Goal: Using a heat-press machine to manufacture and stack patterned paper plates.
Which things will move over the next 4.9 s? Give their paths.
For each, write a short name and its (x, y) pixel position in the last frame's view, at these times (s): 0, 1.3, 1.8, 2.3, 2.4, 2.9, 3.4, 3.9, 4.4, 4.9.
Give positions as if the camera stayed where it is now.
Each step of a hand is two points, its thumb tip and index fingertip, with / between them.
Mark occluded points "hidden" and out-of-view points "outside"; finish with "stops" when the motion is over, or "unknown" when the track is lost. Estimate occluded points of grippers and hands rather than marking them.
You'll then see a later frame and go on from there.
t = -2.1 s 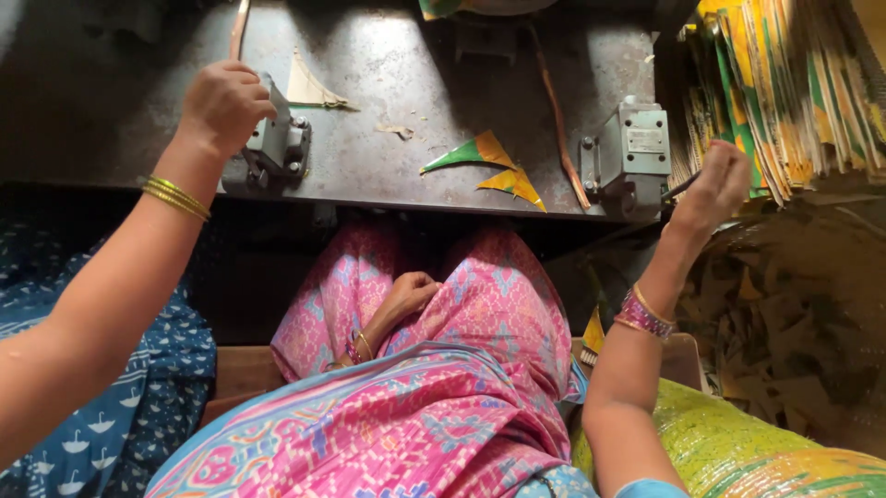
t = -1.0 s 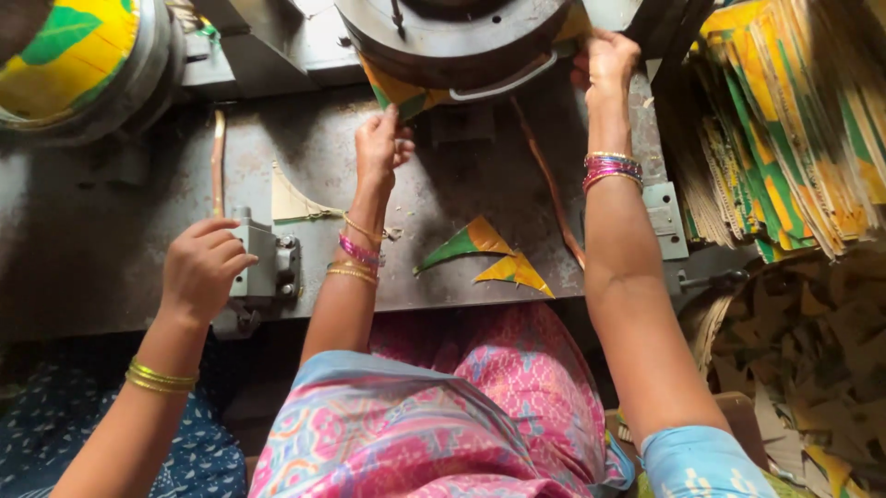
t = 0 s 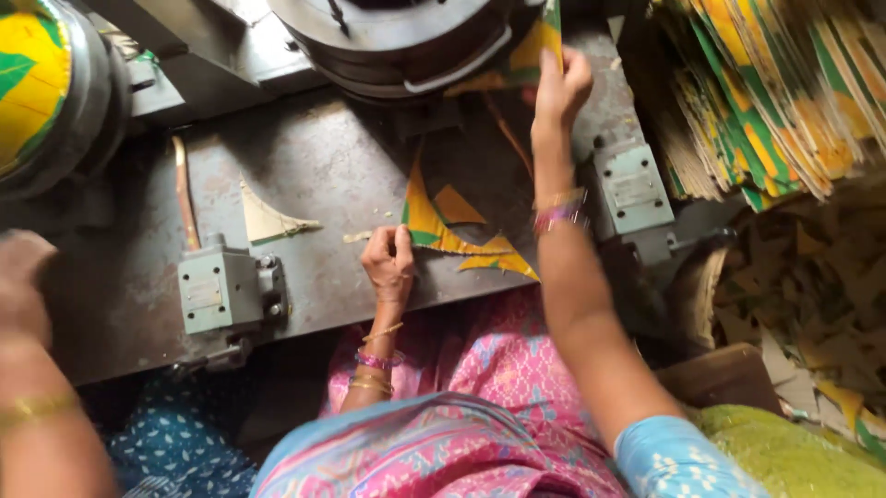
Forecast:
black press control lever: (699, 239) hidden hidden hidden hidden (704, 152) (718, 144) (784, 136) stops
yellow-green corner offcut: (429, 221) (364, 257) stops
yellow-green corner offcut: (529, 58) (409, 263) stops
yellow-green paper plate: hidden hidden hidden hidden hidden hidden hidden hidden (380, 42) (415, 253)
left hand: (402, 225)/(401, 234) (397, 263)/(376, 263) (400, 260)/(381, 259) (396, 251)/(375, 250) (392, 250)/(372, 250) (361, 235)/(359, 244) (364, 236)/(361, 250) (370, 237)/(366, 252) (376, 240)/(368, 254) (329, 247)/(349, 245)
right hand: (549, 50)/(547, 51) (665, 127)/(696, 101) unknown

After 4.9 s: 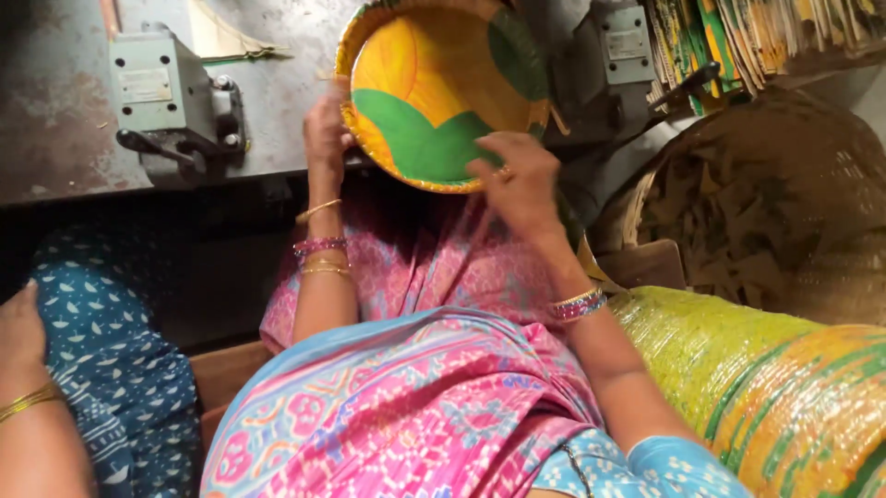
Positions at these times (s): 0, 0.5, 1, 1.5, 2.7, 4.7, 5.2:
yellow-green paper plate: (443, 94) (439, 129) outside outside hidden hidden hidden
bundle of patterned sheets: hidden hidden hidden hidden hidden (527, 227) (543, 251)
patterned paper plate sheet: hidden hidden hidden hidden hidden (525, 219) (544, 236)
left hand: (337, 89)/(355, 95) (310, 131)/(301, 107) outside outside (634, 290)/(624, 275) (448, 251)/(411, 212) (447, 255)/(419, 239)
right hand: (473, 169)/(483, 145) (592, 264)/(589, 256) (596, 304)/(596, 297) (557, 273)/(557, 264) (874, 107)/(859, 114) (650, 260)/(650, 244) (657, 259)/(659, 248)

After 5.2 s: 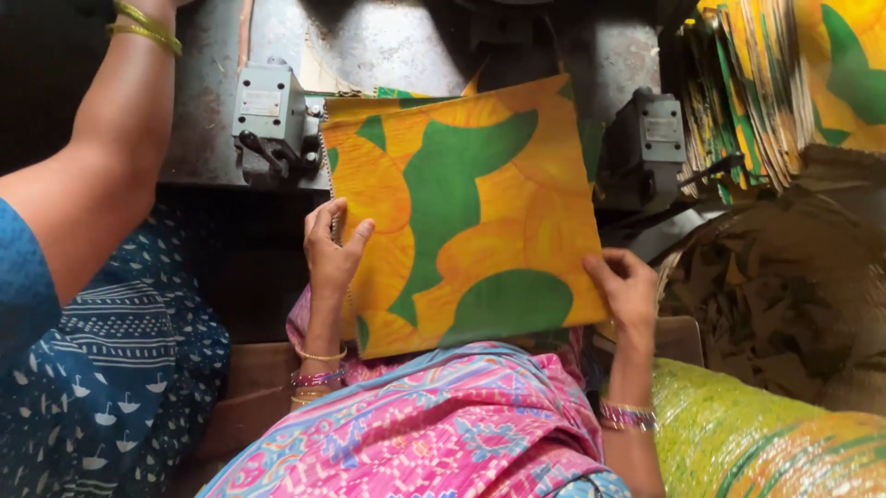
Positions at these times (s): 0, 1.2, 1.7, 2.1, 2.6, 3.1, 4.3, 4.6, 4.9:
black press control lever: (709, 172) (709, 172) (709, 172) (709, 172) (697, 159) (685, 147) stops
bundle of patterned sheets: (454, 224) (471, 157) stops
patterned paper plate sheet: (464, 214) outside outside outside outside outside outside outside outside
left hand: (366, 222)/(340, 201) outside outside outside outside outside outside (416, 4)/(413, 15) (439, 132)/(438, 138)
right hand: (589, 259)/(597, 252) outside outside outside (717, 57)/(746, 53) (725, 99)/(706, 119) (727, 143)/(715, 161) stops

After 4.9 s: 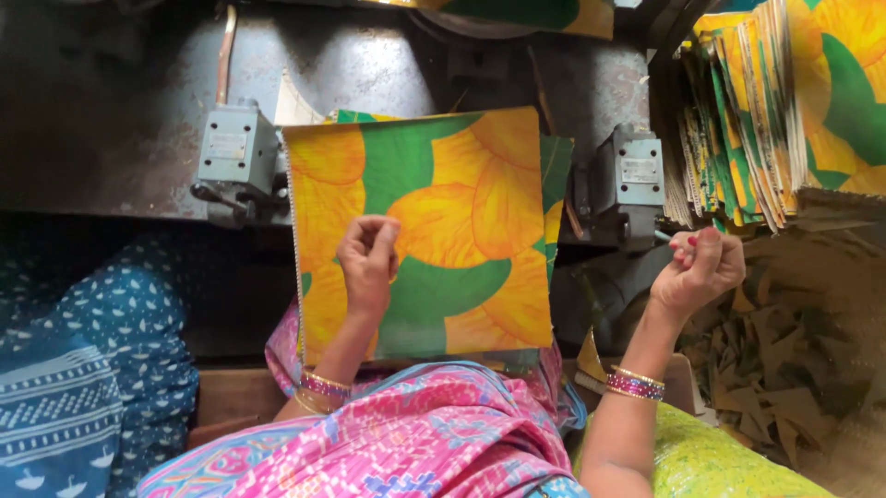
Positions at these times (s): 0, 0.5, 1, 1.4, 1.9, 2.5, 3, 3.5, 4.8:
black press control lever: (666, 238) (668, 243) (668, 242) (668, 241) (670, 241) (693, 217) hidden hidden hidden
yellow paper trimmings: hidden hidden hidden hidden hidden hidden (567, 15) (577, 35) outside
left hand: (388, 222)/(388, 227) (451, 286)/(448, 291) (467, 298)/(463, 301) (468, 300)/(463, 304) (466, 300)/(461, 305) (464, 298)/(459, 302) (389, 108)/(392, 107) (177, 67)/(175, 67) (473, 367)/(476, 339)
right hand: (714, 229)/(699, 251) (713, 229)/(700, 252) (710, 231)/(697, 250) (712, 230)/(698, 250) (711, 208)/(699, 229) (743, 220)/(754, 222) (606, 78)/(602, 74) (590, 37)/(583, 40) (824, 372)/outside

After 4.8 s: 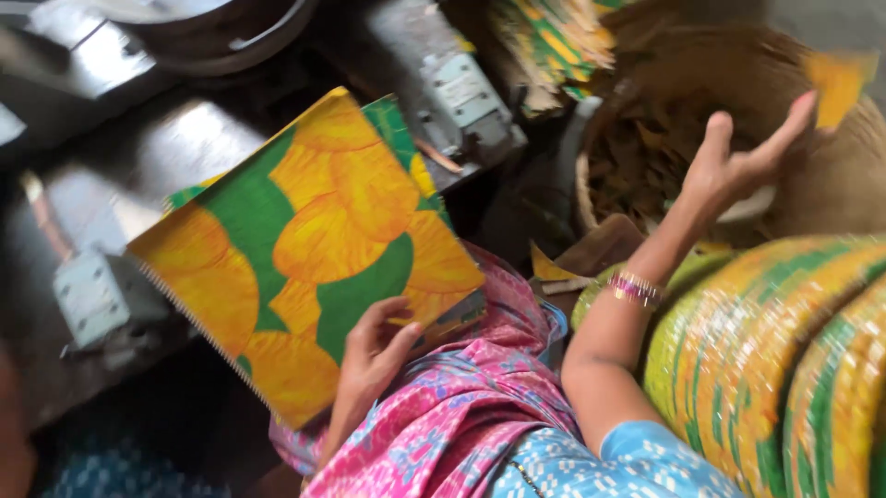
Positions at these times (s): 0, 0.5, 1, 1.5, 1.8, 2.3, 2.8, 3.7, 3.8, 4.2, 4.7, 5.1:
patterned paper plate sheet: (238, 10) (238, 10) (238, 10) (238, 10) (238, 10) (238, 10) outside (337, 200) (340, 198) (363, 201) (770, 168) outside
left hand: (414, 328)/(406, 302) (420, 329)/(400, 299) (431, 274)/(406, 241) (463, 301)/(444, 267) (470, 316)/(455, 279) (185, 361)/(175, 380) (180, 356)/(160, 367) (314, 313)/(255, 302) (277, 300)/(230, 301) (270, 293)/(258, 287) (308, 292)/(316, 274) (417, 327)/(414, 295)
right hand: (715, 126)/(813, 101) (481, 24)/outside (456, 0)/(470, 8) outside/(474, 8) (464, 7)/(473, 10) (469, 4)/(478, 11) (467, 10)/(480, 18) unknown

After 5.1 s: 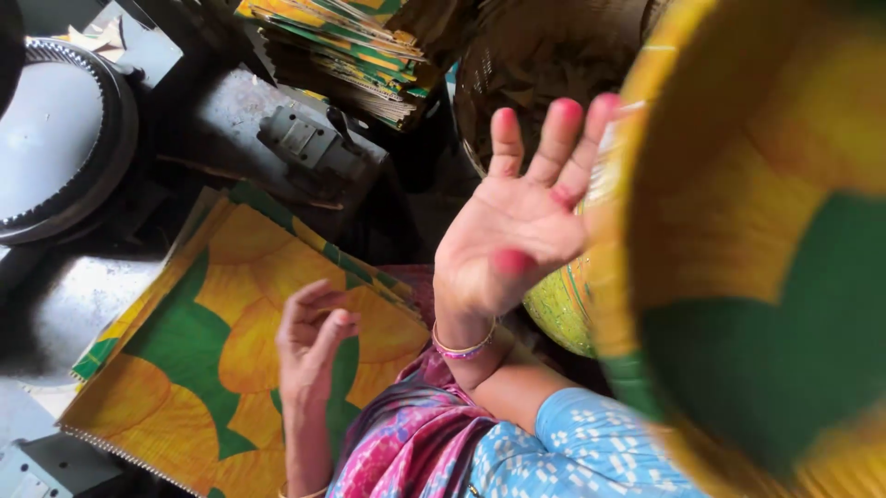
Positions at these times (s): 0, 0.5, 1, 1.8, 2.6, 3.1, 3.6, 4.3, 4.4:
bundle of patterned sheets: (235, 353) (235, 353) (235, 353) (268, 314) (285, 304) stops
patterned paper plate sheet: (782, 256) (677, 342) hidden hidden hidden hidden hidden hidden hidden
patterned paper plate sheet: (235, 357) (235, 357) (235, 357) (259, 309) (19, 138) (3, 106) (11, 120) (4, 113) (7, 114)
left hand: (339, 314)/(326, 287) (356, 331)/(338, 309) (205, 461)/(156, 488) (219, 452)/(169, 466) outside outside stops
right hand: (532, 275)/(603, 179) (677, 232)/(587, 142) (292, 298)/(284, 250) (361, 232)/(362, 222) (120, 72)/(116, 46) (79, 31)/(82, 12) (74, 30)/(97, 13) (68, 30)/(76, 7) (67, 30)/(78, 7)

